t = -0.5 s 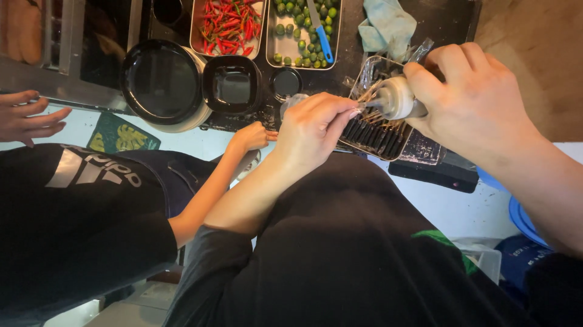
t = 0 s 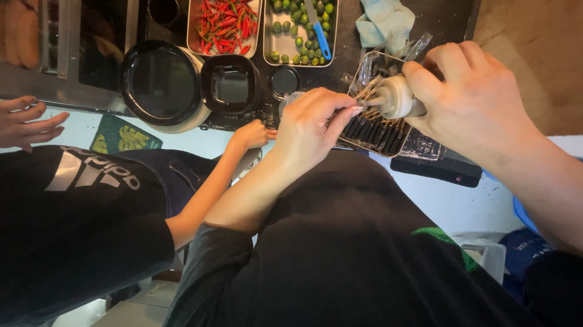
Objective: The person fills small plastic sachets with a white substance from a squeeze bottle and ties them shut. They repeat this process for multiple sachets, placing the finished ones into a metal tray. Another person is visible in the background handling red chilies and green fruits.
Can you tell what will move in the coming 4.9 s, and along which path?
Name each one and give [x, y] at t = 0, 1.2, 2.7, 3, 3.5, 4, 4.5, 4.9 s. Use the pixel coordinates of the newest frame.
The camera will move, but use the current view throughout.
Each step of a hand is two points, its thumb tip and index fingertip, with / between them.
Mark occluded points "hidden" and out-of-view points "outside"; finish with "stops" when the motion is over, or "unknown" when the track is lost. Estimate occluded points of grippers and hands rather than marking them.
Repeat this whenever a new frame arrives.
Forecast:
translucent squeeze bottle: [400, 97] [414, 85] [443, 79] [414, 82] [384, 85] [332, 86] [338, 84] [338, 84]
narrow clear plastic sachet: [356, 109] [381, 110] [375, 120] [379, 118] [350, 96] [315, 96] [346, 91] [365, 101]
left hand: [357, 108]/[351, 105] [380, 87]/[404, 87] [388, 92]/[422, 89] [391, 99]/[415, 87] [353, 85]/[359, 83] [319, 80]/[323, 73] [351, 87]/[348, 61] [374, 97]/[368, 102]
right hand: [404, 97]/[416, 73] [431, 35]/[440, 40] [470, 59]/[467, 27] unknown

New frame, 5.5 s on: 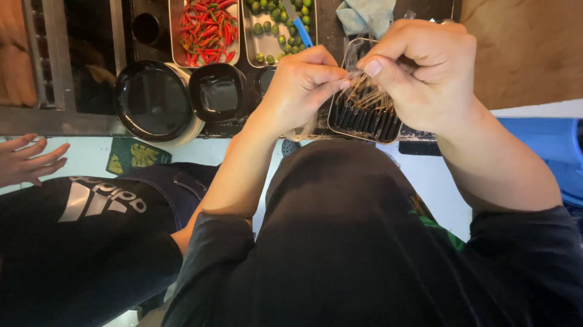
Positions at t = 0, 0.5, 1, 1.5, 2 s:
narrow clear plastic sachet: [351, 80] [346, 79] [342, 71] [340, 65] [338, 61]
left hand: [351, 83]/[355, 80] [338, 68]/[329, 83] [337, 54]/[324, 76] [336, 44]/[318, 65] [333, 39]/[318, 59]
right hand: [366, 60]/[367, 67] [363, 38]/[363, 17] [364, 74]/[351, 89] [363, 79]/[347, 86] [348, 81]/[351, 76]

